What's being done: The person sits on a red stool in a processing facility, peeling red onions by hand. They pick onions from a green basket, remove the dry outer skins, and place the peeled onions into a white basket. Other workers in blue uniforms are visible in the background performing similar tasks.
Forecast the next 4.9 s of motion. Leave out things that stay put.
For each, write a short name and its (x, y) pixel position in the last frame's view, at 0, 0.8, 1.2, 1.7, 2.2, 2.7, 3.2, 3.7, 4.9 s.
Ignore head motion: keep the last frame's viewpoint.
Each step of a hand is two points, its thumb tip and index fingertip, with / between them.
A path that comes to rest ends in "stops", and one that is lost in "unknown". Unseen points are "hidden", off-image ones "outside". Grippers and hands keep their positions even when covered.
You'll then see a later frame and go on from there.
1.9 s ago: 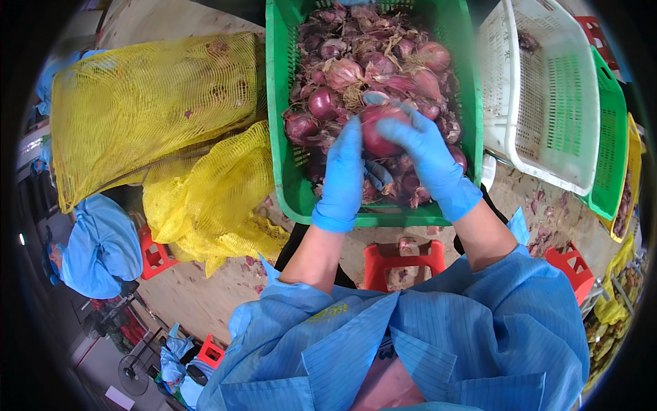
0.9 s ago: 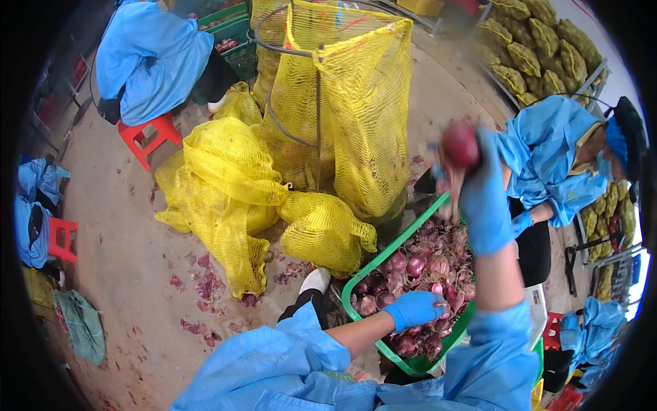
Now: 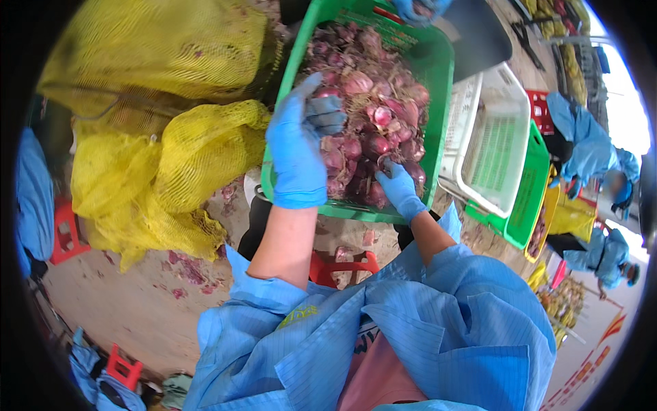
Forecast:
large purple-red onion: (388, 164) (387, 145) (399, 141) (420, 130) (421, 142) (424, 163) (410, 130) (410, 144) (409, 149)
left hand: (302, 93)/(319, 80) (372, 117)/(370, 110) (395, 123)/(395, 116) (422, 141)/(410, 113) (430, 144)/(414, 121) (434, 171)/(419, 122) (384, 111)/(402, 119) (394, 115)/(403, 113) (387, 120)/(401, 121)
right hand: (380, 169)/(387, 157) (388, 145)/(381, 139) (431, 121)/(425, 114) (441, 135)/(432, 123) (445, 134)/(435, 125) (438, 135)/(428, 130) (432, 144)/(436, 112) (415, 161)/(426, 119) (424, 151)/(420, 123)

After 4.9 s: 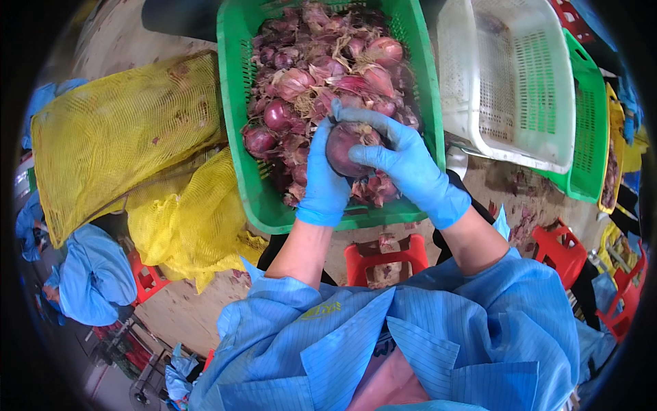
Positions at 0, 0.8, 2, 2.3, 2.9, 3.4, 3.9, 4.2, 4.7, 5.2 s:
large purple-red onion: (352, 149) (357, 132) (323, 165) (346, 142) (346, 154) (361, 126) (358, 137) (381, 124) (341, 141) (55, 185)
left hand: (318, 122)/(346, 108) (309, 139)/(329, 133) (275, 131)/(287, 121) (323, 119)/(333, 100) (286, 125)/(301, 120) (315, 126)/(330, 116) (337, 144)/(343, 137) (325, 131)/(312, 99) (281, 154)/(301, 137) (266, 138)/(285, 116)
right hand: (353, 156)/(344, 113) (370, 100)/(336, 102) (322, 191)/(318, 123) (347, 168)/(354, 117) (339, 181)/(339, 122) (363, 135)/(361, 99) (352, 145)/(354, 102) (404, 94)/(378, 89) (346, 125)/(327, 116) (42, 179)/(50, 168)

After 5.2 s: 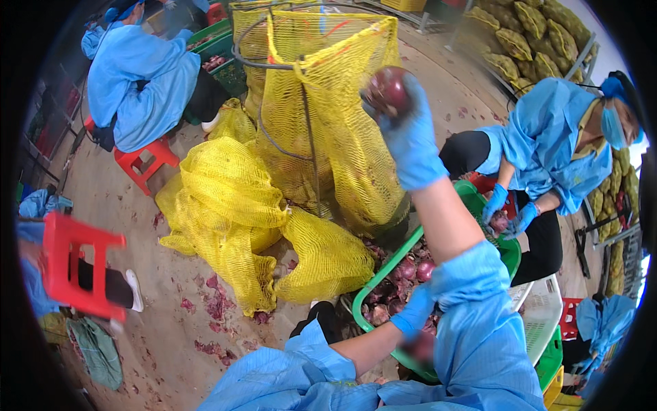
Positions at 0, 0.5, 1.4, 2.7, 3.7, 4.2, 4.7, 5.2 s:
pinkish onion with dry roots: (449, 267) (449, 267) (449, 267) (450, 307) (431, 322) (440, 321) (449, 320) (458, 319)
left hand: (444, 283)/(454, 283) (442, 280)/(452, 276) (432, 262)/(441, 260) (460, 298)/(460, 293) (444, 308)/(450, 312) (440, 342)/(441, 326) (412, 341)/(423, 325) (470, 307)/(470, 308)
right hand: (422, 89)/(403, 84) (366, 142)/(369, 139) (430, 317)/(446, 306) (468, 317)/(475, 301) (457, 324)/(461, 315) (485, 318)/(487, 311) (489, 325)/(492, 316) (467, 331)/(492, 310)

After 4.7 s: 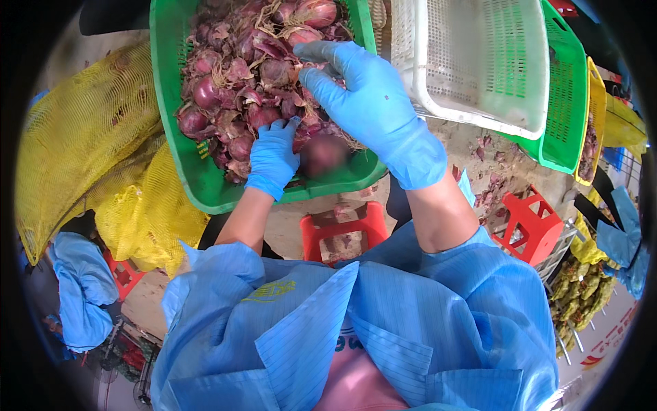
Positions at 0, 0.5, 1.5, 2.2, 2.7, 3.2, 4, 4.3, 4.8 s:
pinkish onion with dry roots: (276, 108) (278, 94) (227, 109) (256, 116) (241, 110) (231, 95) (236, 97) (239, 101) (232, 96)
left hand: (302, 152)/(295, 123) (252, 86)/(279, 70) (241, 107)/(247, 78) (235, 99)/(271, 81) (227, 99)/(265, 69) (226, 87)/(243, 67) (238, 95)/(249, 60) (256, 94)/(246, 66) (225, 90)/(249, 73)
right hand: (309, 74)/(308, 51) (281, 125)/(299, 43) (263, 76)/(248, 64) (322, 38)/(299, 39) (303, 38)/(310, 36) (271, 93)/(282, 60) (253, 110)/(263, 49) (277, 84)/(271, 61) (351, 26)/(294, 34)

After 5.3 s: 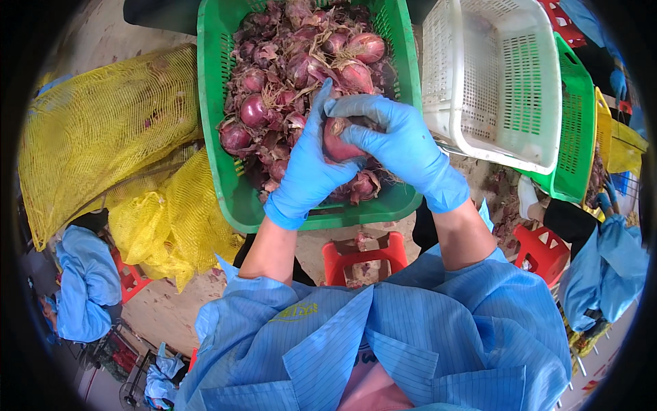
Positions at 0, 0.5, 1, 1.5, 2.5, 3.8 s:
pinkish onion with dry roots: (345, 139) (341, 130) (346, 135) (353, 139) (318, 150) (325, 155)
left hand: (364, 161)/(328, 87) (360, 155)/(327, 85) (362, 159)/(333, 88) (370, 164)/(347, 97) (296, 135)/(316, 126) (307, 133)/(330, 127)
right hand: (347, 134)/(338, 111) (364, 99)/(355, 84) (354, 117)/(348, 93) (355, 122)/(353, 113) (326, 158)/(330, 117) (327, 161)/(326, 113)

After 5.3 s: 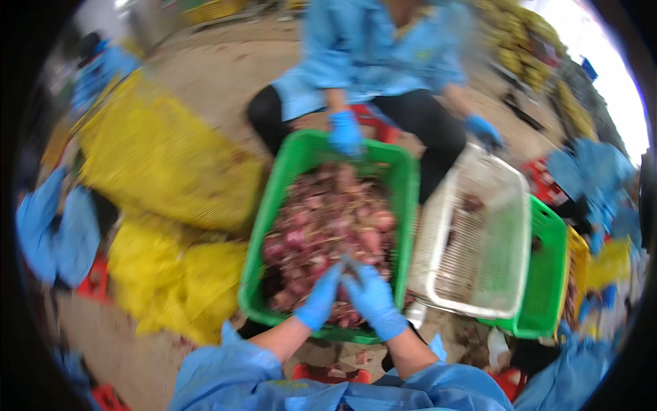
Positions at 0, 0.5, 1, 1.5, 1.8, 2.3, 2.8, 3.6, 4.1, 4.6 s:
pinkish onion with dry roots: (346, 281) (343, 289) (334, 285) (374, 287) (341, 284) (339, 350) (324, 404) (322, 410) (331, 401) (324, 404)
left hand: (338, 266)/(349, 263) (337, 267)/(344, 261) (321, 256)/(340, 256) (364, 276)/(354, 266) (341, 272)/(339, 261) (345, 356)/(338, 342) (316, 407)/(315, 381) outside/(321, 398) (325, 400)/(335, 386) (309, 394)/(322, 389)
right hand: (345, 276)/(349, 258) (345, 274)/(344, 257) (341, 274)/(338, 254) (369, 263)/(364, 260) (347, 260)/(345, 261) (326, 275)/(332, 286) (341, 289)/(343, 276) (340, 308)/(336, 299) (347, 309)/(336, 308) (341, 327)/(327, 331)

